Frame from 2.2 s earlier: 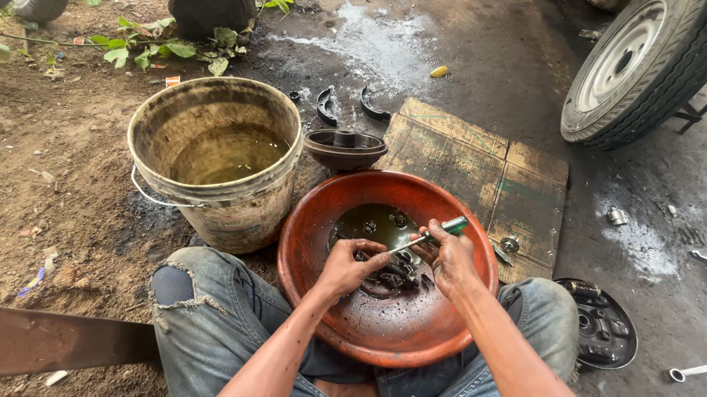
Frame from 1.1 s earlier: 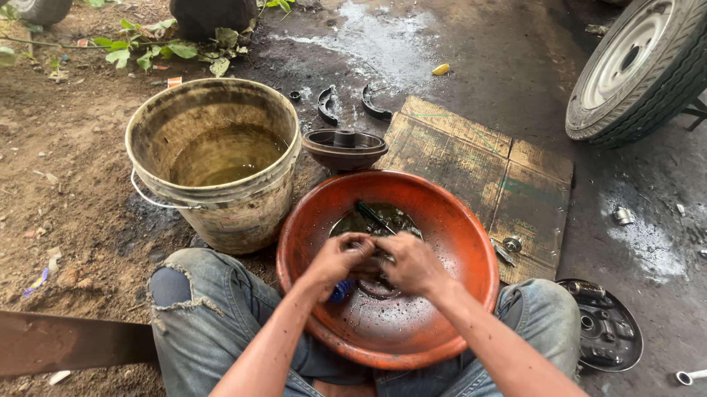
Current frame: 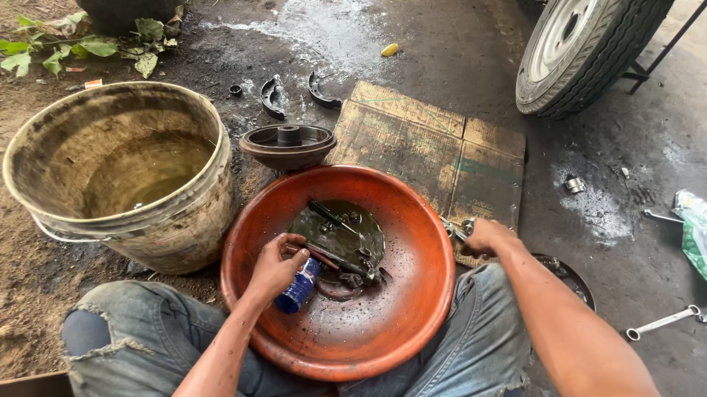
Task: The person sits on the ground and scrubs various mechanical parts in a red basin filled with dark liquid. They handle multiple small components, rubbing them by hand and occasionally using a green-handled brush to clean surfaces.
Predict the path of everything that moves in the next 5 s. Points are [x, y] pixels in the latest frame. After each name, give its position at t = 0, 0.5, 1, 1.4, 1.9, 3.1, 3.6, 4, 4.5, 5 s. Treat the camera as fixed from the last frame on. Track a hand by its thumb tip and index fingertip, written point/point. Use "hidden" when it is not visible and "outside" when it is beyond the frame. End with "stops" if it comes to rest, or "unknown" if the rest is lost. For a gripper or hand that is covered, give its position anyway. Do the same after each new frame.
green-handled screwdriver: [333, 217] [333, 217] [333, 217] [333, 217] [332, 220] [277, 286] stops
small metal fitting: [468, 227] [458, 242] [458, 242] [458, 242] [458, 242] [458, 242] hidden hidden hidden hidden
dark cylindrical metal part: hidden hidden hidden [311, 234] hidden [295, 267] [290, 271] [288, 273] [312, 274] [303, 266]
left hand: [306, 253]/[303, 240] [304, 251]/[298, 237] [296, 251]/[292, 242] [292, 252]/[291, 244] [299, 257]/[300, 256] [286, 256]/[295, 254] [286, 257]/[296, 250] [282, 254]/[296, 250] [296, 255]/[306, 243] [294, 260]/[303, 247]
right hand: [462, 252]/[472, 251] [465, 216]/[463, 210] [359, 232]/[355, 214] [330, 238]/[306, 224] [354, 242]/[344, 233] [346, 293]/[348, 290] [349, 252]/[345, 250] [350, 261]/[337, 249] [301, 277]/[308, 271] [307, 277]/[307, 277]

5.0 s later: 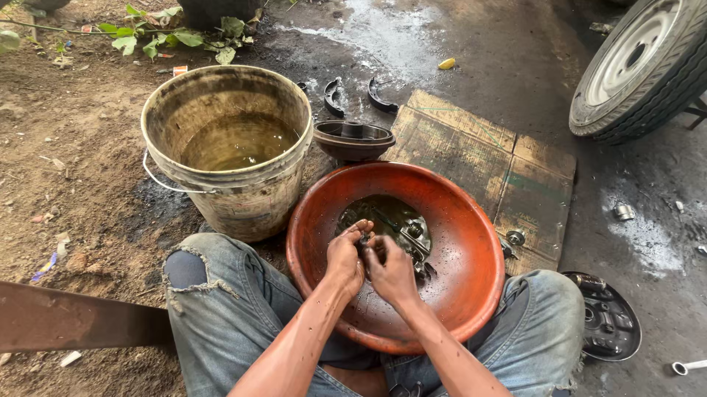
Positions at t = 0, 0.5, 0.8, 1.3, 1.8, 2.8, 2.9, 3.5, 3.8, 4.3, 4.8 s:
dark cylindrical metal part: [366, 241] [370, 244] [370, 252] [375, 248] [374, 252] [352, 238] [354, 235] [379, 245] [382, 244] [380, 253] [379, 258]
left hand: [356, 235]/[365, 225] [359, 234]/[368, 227] [357, 233]/[358, 225] [366, 233]/[368, 221] [370, 238]/[372, 225] [343, 218]/[355, 225] [345, 216]/[358, 224] [371, 242]/[375, 234] [375, 234]/[379, 234] [372, 241]/[382, 246] [376, 243]/[384, 243]
right hand: [371, 250]/[370, 250] [373, 237]/[377, 232] [360, 256]/[366, 249] [375, 250]/[373, 238] [382, 244]/[377, 238] [399, 238]/[397, 234] [397, 229]/[396, 228] [385, 246]/[387, 239] [386, 245]/[388, 235] [387, 252]/[386, 246] [386, 262]/[383, 249]

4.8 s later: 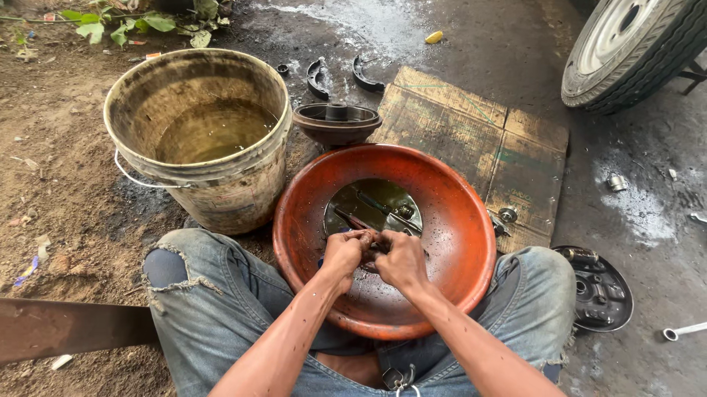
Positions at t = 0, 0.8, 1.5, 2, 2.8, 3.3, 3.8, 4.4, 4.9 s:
dark cylindrical metal part: [371, 248] [358, 216] [372, 220] [380, 210] [382, 210] [356, 205] [364, 216] [376, 230] [387, 226]
left hand: [368, 233]/[377, 232] [353, 215]/[361, 209] [360, 218]/[368, 212] [366, 200]/[370, 200] [376, 203]/[373, 195] [356, 189]/[355, 194] [372, 233]/[379, 209] [380, 240]/[370, 197] [381, 230]/[383, 221]
right hand: [379, 252]/[375, 239] [393, 220]/[388, 221] [376, 219]/[369, 210] [376, 211]/[381, 201] [373, 221]/[377, 207] [370, 199]/[375, 193] [396, 220]/[385, 212] [388, 240]/[376, 229] [389, 222]/[397, 221]

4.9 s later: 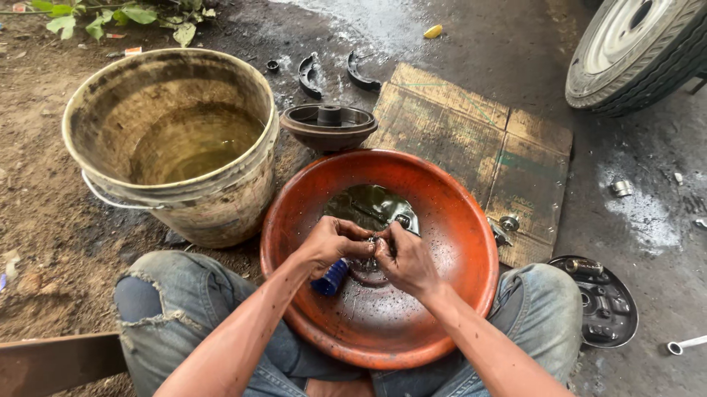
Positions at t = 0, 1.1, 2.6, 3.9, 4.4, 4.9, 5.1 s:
dark cylindrical metal part: [376, 243] [375, 235] [359, 241] [362, 240] [364, 236] [361, 244] [361, 246]
left hand: [370, 247]/[372, 236] [376, 251]/[381, 226] [359, 249]/[357, 201] [356, 233]/[364, 234] [356, 231]/[359, 226] [358, 231]/[362, 236] [360, 229]/[362, 232]
right hand: [378, 239]/[387, 237] [380, 234]/[375, 240] [384, 256]/[369, 252] [377, 242]/[373, 230] [375, 233]/[373, 232] [371, 243]/[368, 237] [369, 248]/[369, 241]

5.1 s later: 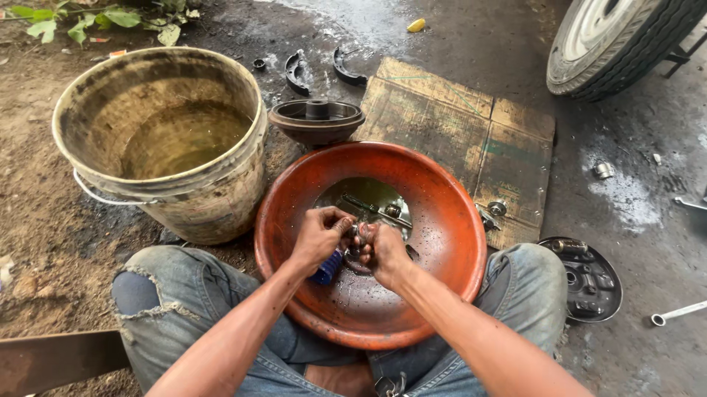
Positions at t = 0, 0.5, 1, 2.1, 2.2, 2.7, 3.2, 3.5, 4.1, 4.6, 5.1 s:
blue can: [327, 267] [327, 267] [327, 267] [327, 267] [327, 267] [327, 267] [327, 267] [327, 267] [327, 267] [335, 257] [354, 290]
dark cylindrical metal part: [355, 232] [351, 230] [347, 246] [349, 221] [351, 225] [359, 223] [382, 205] [383, 215] [518, 218] [518, 225] [515, 224]
left hand: [353, 215]/[356, 218] [352, 220]/[355, 227] [354, 226]/[356, 237] [345, 206]/[352, 201] [350, 214]/[357, 208] [359, 219]/[349, 199] [340, 199]/[335, 198] [339, 207]/[335, 205] [348, 225]/[342, 221] [348, 245]/[336, 224] [353, 263]/[340, 254]
right hand: [363, 234]/[362, 227] [363, 235]/[360, 228] [365, 242]/[356, 243] [379, 255]/[381, 254] [378, 251]/[379, 245] [350, 244]/[350, 222] [372, 208]/[375, 193] [378, 218]/[380, 208] [510, 224]/[520, 214] [518, 217]/[522, 206] [400, 235]/[382, 219]

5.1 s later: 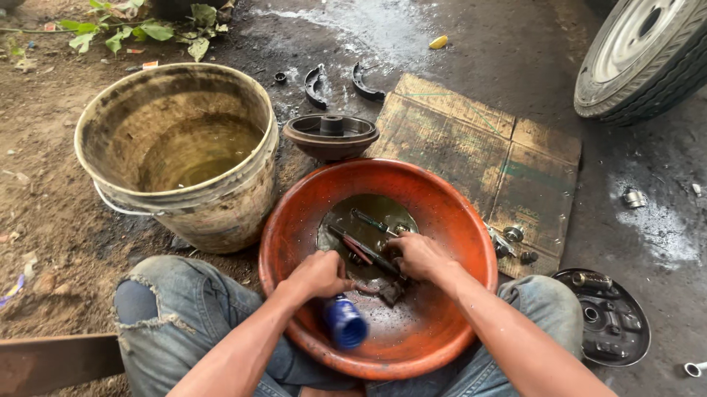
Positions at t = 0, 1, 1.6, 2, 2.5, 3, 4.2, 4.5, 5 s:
blue can: [345, 321] [342, 271] stops
small shiny metal nut: [402, 233] [375, 245] [375, 246] [410, 231] [399, 246] hidden [370, 244] [392, 236] [386, 233]
left hand: [351, 289]/[339, 278] [370, 253]/[373, 246] [361, 256]/[364, 246] [347, 239]/[350, 236] [340, 229]/[338, 237] [343, 235]/[342, 239] [354, 241]/[357, 250] [336, 226]/[336, 234] [339, 230]/[338, 237]
right hand: [401, 262]/[383, 244] [374, 248]/[368, 251] [382, 241]/[376, 244] [410, 230]/[405, 230] [395, 252]/[397, 243] [400, 255]/[389, 246] [376, 242]/[366, 240] [387, 248]/[385, 240] [374, 243]/[378, 232]

